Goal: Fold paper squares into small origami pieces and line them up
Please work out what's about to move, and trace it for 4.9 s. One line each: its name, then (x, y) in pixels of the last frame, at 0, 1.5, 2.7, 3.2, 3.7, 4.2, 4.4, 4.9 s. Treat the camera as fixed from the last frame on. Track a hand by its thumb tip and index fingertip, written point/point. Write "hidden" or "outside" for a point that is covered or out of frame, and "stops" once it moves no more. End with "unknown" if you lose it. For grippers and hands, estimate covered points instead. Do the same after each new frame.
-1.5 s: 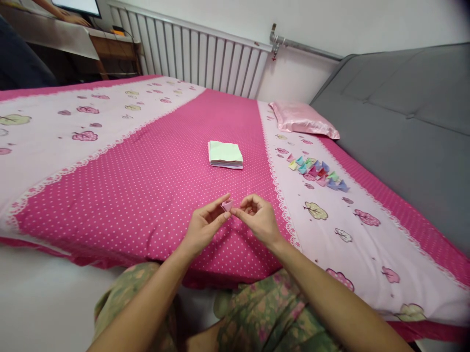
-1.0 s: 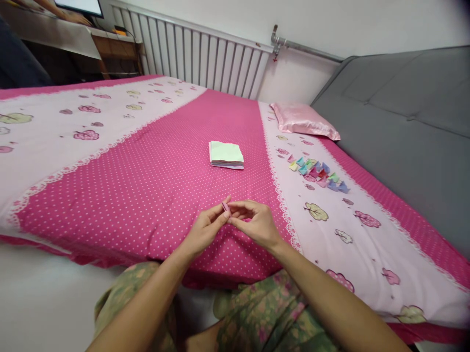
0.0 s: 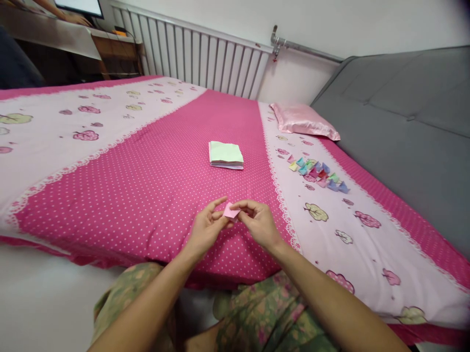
left hand: (234, 215)/(230, 199) (235, 219)/(233, 226) (233, 214)/(235, 222) (226, 212)/(224, 205) (227, 212)/(227, 210) stops

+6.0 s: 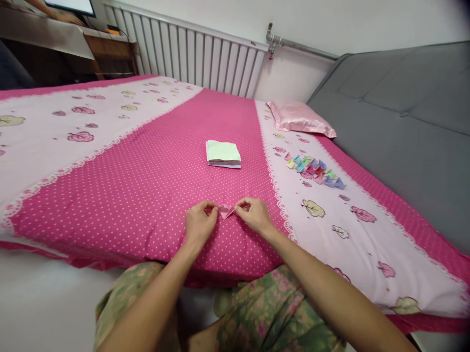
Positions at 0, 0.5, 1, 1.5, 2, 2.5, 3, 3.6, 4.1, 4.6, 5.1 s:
left hand: (216, 208)/(217, 208) (211, 210)/(217, 209) (219, 212)/(221, 209) (225, 218)/(223, 214) (222, 213)/(223, 203) (219, 206)/(220, 207) (223, 207)/(224, 210) stops
right hand: (238, 207)/(235, 209) (241, 210)/(235, 208) (236, 212)/(227, 211) (232, 218)/(224, 214) (234, 213)/(230, 204) (231, 207)/(229, 208) (229, 208)/(228, 209) (226, 209)/(224, 209) (225, 209)/(224, 211) (225, 210)/(225, 210) (230, 209)/(226, 210)

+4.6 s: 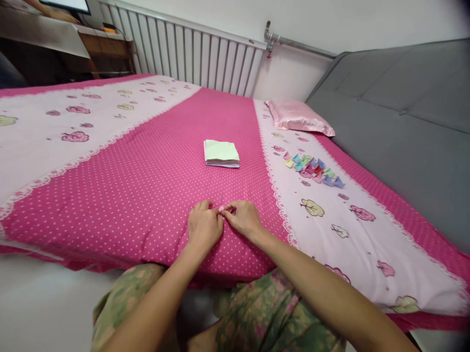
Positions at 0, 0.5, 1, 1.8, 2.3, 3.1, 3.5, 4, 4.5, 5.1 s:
small pink origami boat: (222, 210) (224, 213) (223, 213) (224, 202) (219, 207) (215, 205) (255, 183) (310, 174) (305, 169) (304, 173)
left hand: (220, 214)/(220, 213) (221, 210)/(223, 212) (220, 212)/(222, 214) (225, 208)/(219, 191) (214, 196)/(224, 193) (211, 193)/(226, 198) (220, 202)/(212, 194) (222, 205)/(212, 196) unknown
right hand: (224, 210)/(223, 210) (228, 210)/(225, 210) (226, 211)/(224, 211) (229, 205)/(225, 203) (218, 216)/(218, 201) (221, 215)/(219, 214) (260, 188)/(259, 187) (313, 179)/(311, 178) (312, 175)/(308, 173) (322, 173)/(323, 167)

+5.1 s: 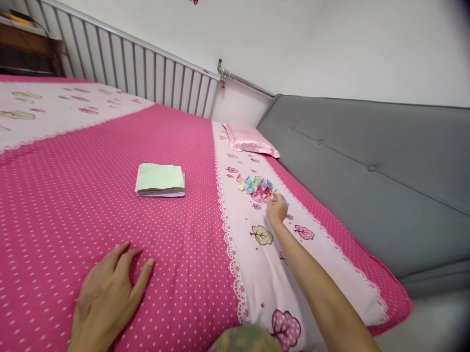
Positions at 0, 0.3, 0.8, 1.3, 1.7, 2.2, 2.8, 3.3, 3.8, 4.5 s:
pale green paper square: (160, 177) (160, 177) (160, 177) (160, 177) (157, 182) (155, 179) (132, 281) (154, 265) (152, 267) (158, 265)
left hand: (152, 262)/(143, 250) (150, 263)/(141, 251) (152, 267)/(144, 255) (153, 269)/(146, 255) (153, 269)/(146, 256) (153, 269)/(146, 256) (87, 264)/(101, 250) (162, 275)/(166, 244) (155, 268)/(154, 243) (114, 257)/(105, 234)
right hand: (272, 200)/(273, 194) (246, 198)/(247, 192) (168, 198)/(171, 184) (155, 197)/(158, 187) (161, 195)/(162, 189) (164, 186)/(164, 185) (146, 300)/(151, 300) (125, 278)/(144, 243) (157, 259)/(166, 236) (197, 230)/(204, 215)

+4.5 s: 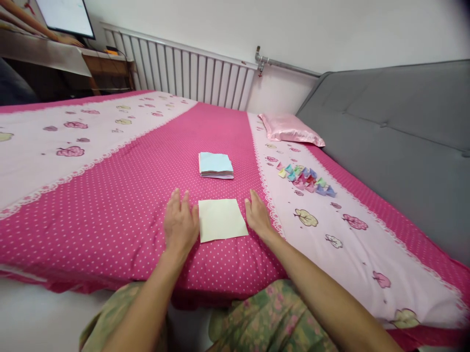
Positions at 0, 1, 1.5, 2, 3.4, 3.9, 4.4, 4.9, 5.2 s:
pale green paper square: (222, 219) (224, 219) (221, 216) (221, 212) (224, 226) (225, 216) (225, 213) (225, 203) (208, 223)
left hand: (197, 208)/(188, 194) (207, 220)/(199, 204) (216, 219)/(212, 208) (214, 217)/(209, 204) (219, 220)/(220, 223) (208, 210)/(210, 211) (205, 207)/(207, 210) (202, 203)/(221, 210) (200, 207)/(211, 203)
right hand: (246, 200)/(250, 191) (240, 215)/(238, 200) (233, 216)/(229, 204) (232, 214)/(230, 202) (230, 212)/(232, 213) (241, 201)/(240, 203) (237, 207)/(236, 202) (233, 211)/(229, 204) (220, 234)/(207, 238)

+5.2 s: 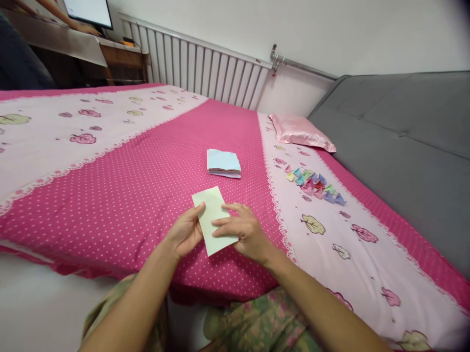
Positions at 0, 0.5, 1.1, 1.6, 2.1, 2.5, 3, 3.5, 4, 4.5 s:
pale green paper square: (215, 220) (221, 224) (220, 216) (223, 209) (225, 214) (232, 219) (238, 208) (231, 211) (228, 206) (221, 200)
left hand: (206, 203)/(218, 200) (210, 206)/(222, 203) (213, 208)/(225, 205) (225, 216)/(233, 210) (228, 218)/(237, 214) (234, 228)/(238, 230) (228, 220)/(227, 201) (227, 220)/(231, 207) (226, 227)/(223, 195) (222, 214)/(209, 184)
right hand: (226, 232)/(212, 235) (229, 224)/(223, 221) (230, 222)/(224, 218) (229, 215)/(228, 221) (231, 213)/(239, 202) (238, 205)/(237, 213) (246, 201)/(245, 192) (240, 208)/(239, 193) (243, 215)/(236, 206) (238, 216)/(234, 209)

